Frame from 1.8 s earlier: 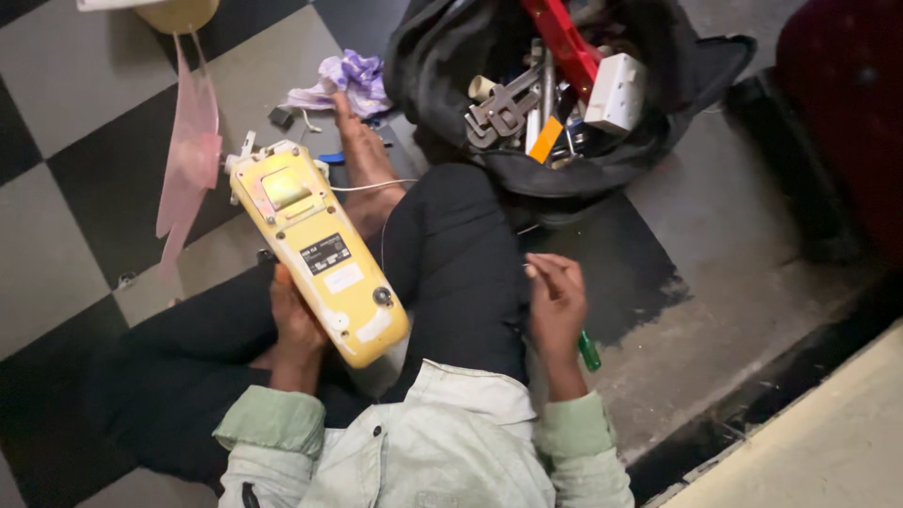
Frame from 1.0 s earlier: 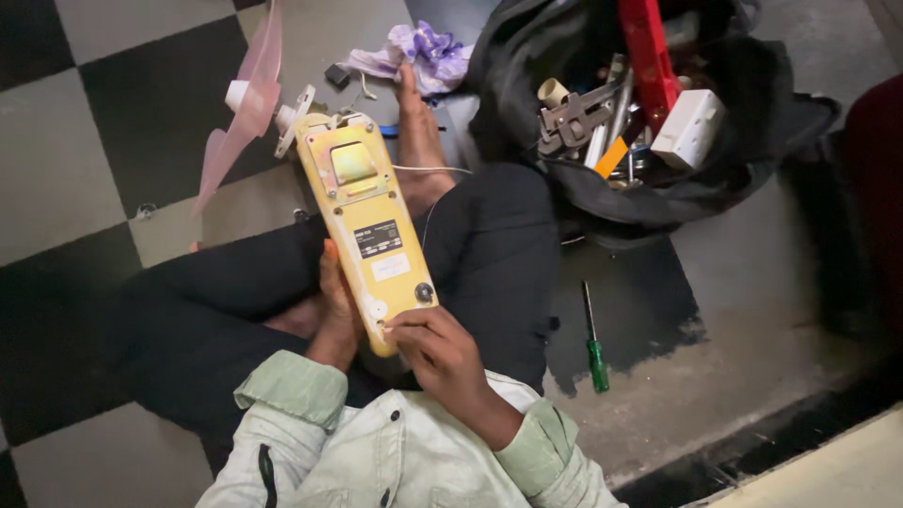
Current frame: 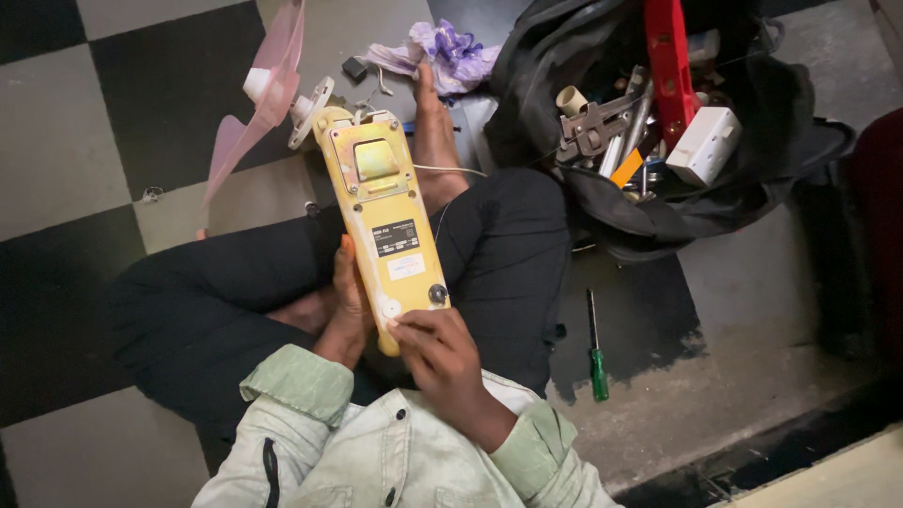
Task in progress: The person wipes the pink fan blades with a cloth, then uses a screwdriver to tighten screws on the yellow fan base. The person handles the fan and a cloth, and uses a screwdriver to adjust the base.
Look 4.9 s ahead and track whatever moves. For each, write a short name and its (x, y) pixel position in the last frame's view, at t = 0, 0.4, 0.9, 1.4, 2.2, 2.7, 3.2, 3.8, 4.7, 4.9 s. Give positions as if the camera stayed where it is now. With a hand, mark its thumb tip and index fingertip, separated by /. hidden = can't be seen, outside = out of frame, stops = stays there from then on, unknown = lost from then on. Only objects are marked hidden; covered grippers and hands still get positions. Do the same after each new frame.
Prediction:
green-handled screwdriver: (595, 350) (595, 350) (595, 350) (598, 355) (481, 397) (478, 389) (436, 355) (427, 359) (433, 354) (425, 356)
right hand: (402, 342)/(392, 325) (406, 356)/(391, 328) (582, 314)/(580, 307) (599, 370)/(617, 367) (488, 440)/(513, 407) (484, 433)/(503, 397) (480, 428)/(463, 406) (455, 421)/(444, 392) (477, 429)/(447, 396) (476, 416)/(458, 384)

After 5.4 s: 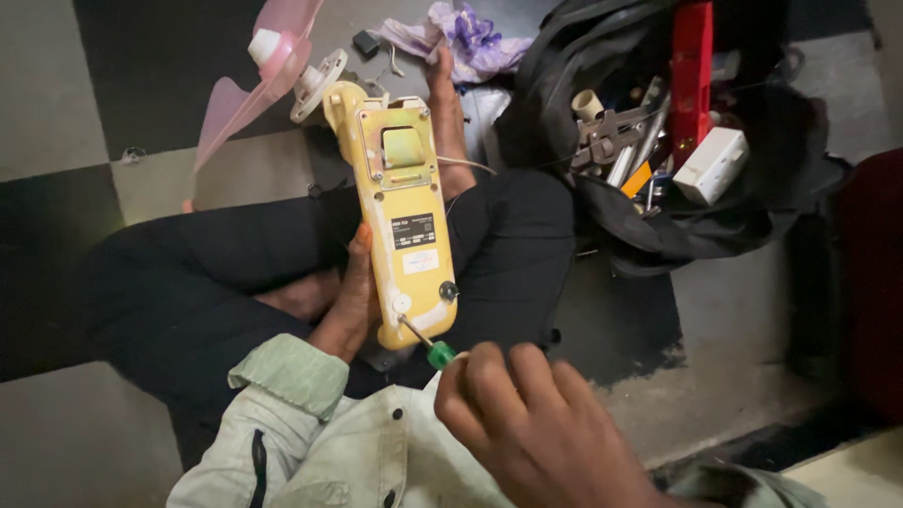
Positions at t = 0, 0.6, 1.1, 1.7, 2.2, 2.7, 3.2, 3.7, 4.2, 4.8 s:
yellow fan with pink blades: (404, 207) (407, 202) (413, 206) (413, 201) (414, 199) (417, 200) (417, 196) stops
green-handled screwdriver: (439, 354) (474, 332) (446, 351) (472, 346) (475, 349) (480, 354) (505, 349) (481, 366) (486, 340) (463, 343)
small metal screw: (402, 317) (403, 313) (412, 316) (417, 311) (416, 309) (422, 312) (427, 307) (430, 311) (429, 308) (423, 307)
left hand: (359, 230)/(415, 214) (362, 227)/(410, 203) (407, 254)/(402, 184) (406, 247)/(401, 177) (410, 248)/(403, 181) (412, 246)/(407, 181) (413, 245)/(402, 174) (414, 244)/(403, 175) (416, 241)/(408, 182) (410, 241)/(406, 185)
right hand: (458, 421)/(476, 386) (545, 379)/(530, 332) (503, 390)/(473, 354) (512, 392)/(504, 360) (487, 385)/(523, 373) (512, 389)/(515, 358) (510, 376)/(546, 377) (517, 409)/(507, 380) (490, 359)/(525, 366) (515, 393)/(495, 351)

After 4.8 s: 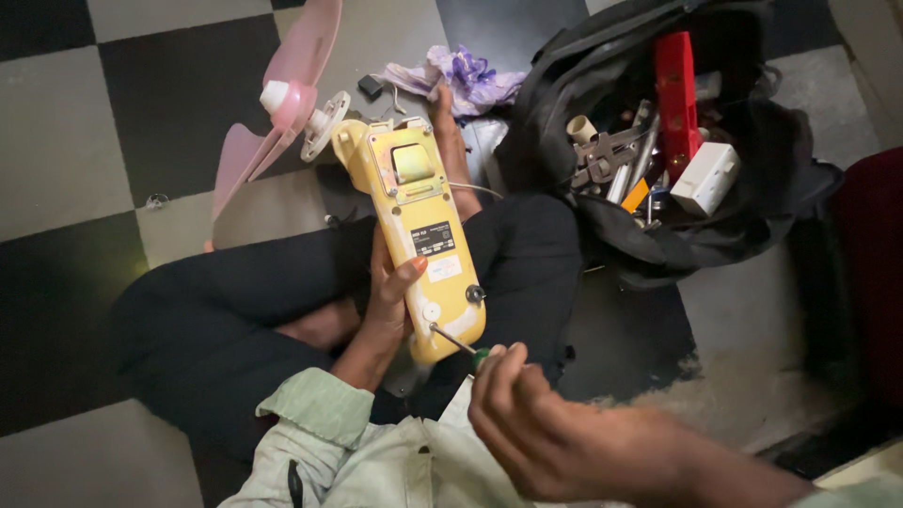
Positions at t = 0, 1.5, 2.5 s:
green-handled screwdriver: (480, 356) (501, 356) (489, 363)
right hand: (532, 401)/(510, 361) (540, 403)/(525, 366) (496, 382)/(531, 392)

